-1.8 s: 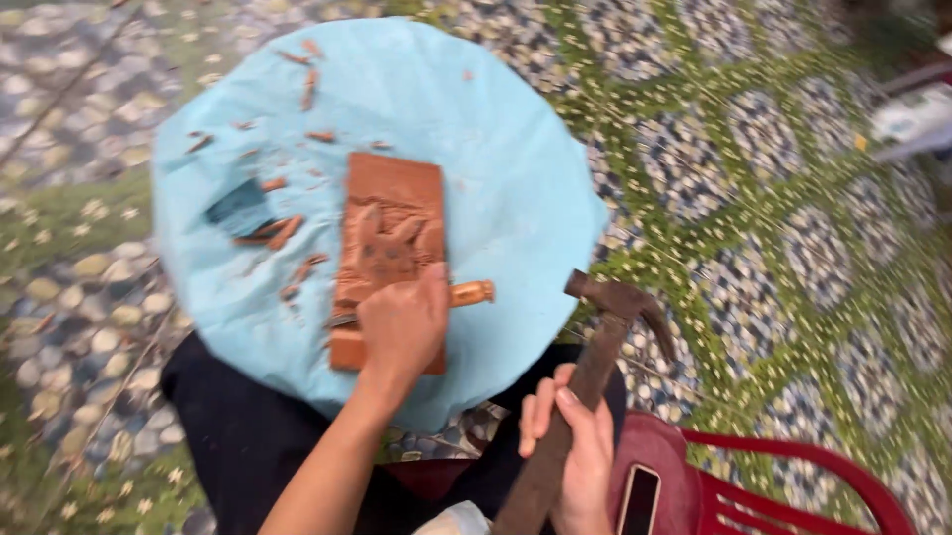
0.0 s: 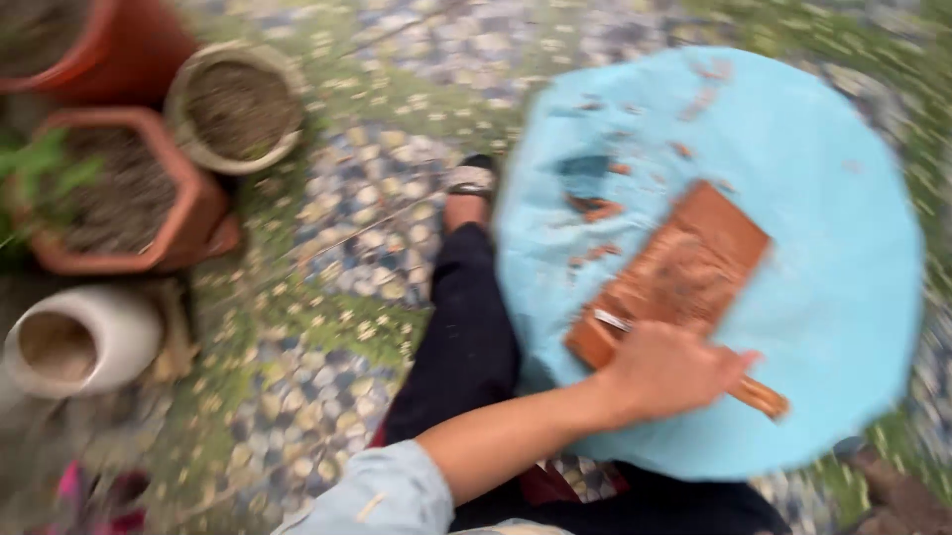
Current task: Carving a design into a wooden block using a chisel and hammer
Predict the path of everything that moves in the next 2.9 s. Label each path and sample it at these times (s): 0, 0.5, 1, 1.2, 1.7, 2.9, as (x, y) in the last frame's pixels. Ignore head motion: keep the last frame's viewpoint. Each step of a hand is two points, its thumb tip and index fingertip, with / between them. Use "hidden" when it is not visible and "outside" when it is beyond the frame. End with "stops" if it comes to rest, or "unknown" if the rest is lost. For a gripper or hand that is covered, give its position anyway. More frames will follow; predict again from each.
wood-handled chisel: (696, 367) (674, 348) (685, 354) (682, 360) (685, 363) (718, 402)
claw hammer: hidden hidden (829, 522) (807, 526) outside outside
left hand: (750, 362)/(710, 372) (745, 371)/(723, 381) (742, 352)/(694, 365) (747, 363)/(691, 377) (749, 361)/(693, 375) (776, 404)/(726, 413)

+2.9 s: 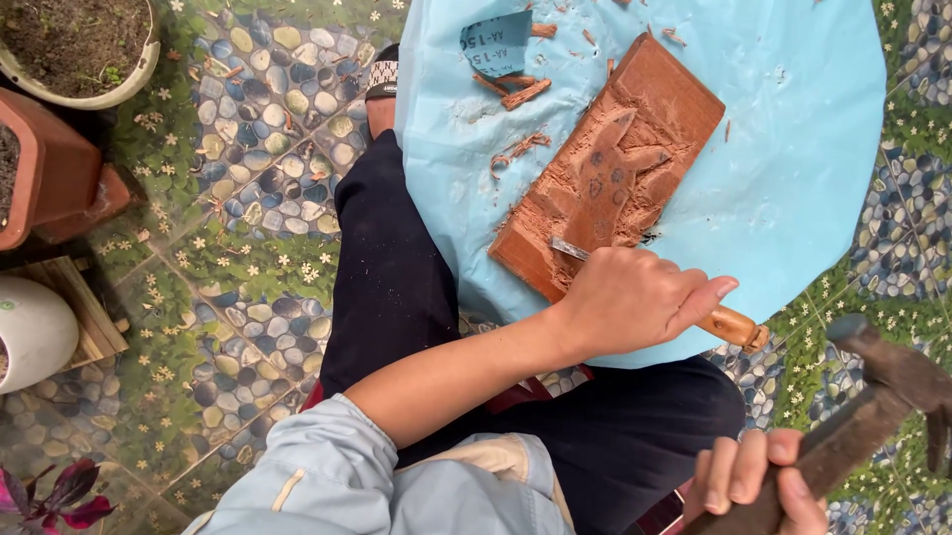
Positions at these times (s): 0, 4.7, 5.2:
left hand: (726, 289)/(675, 305) (683, 318)/(646, 275) (681, 319)/(648, 279)

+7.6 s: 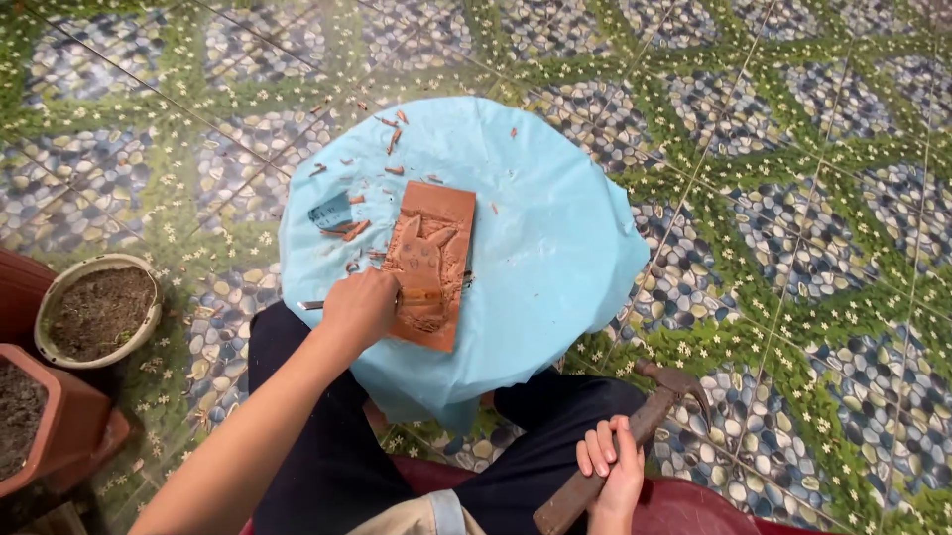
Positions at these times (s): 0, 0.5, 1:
claw hammer: (620, 446) (643, 425) (622, 436)
left hand: (375, 300)/(378, 309) (376, 303)/(382, 308) (399, 314)/(390, 305)

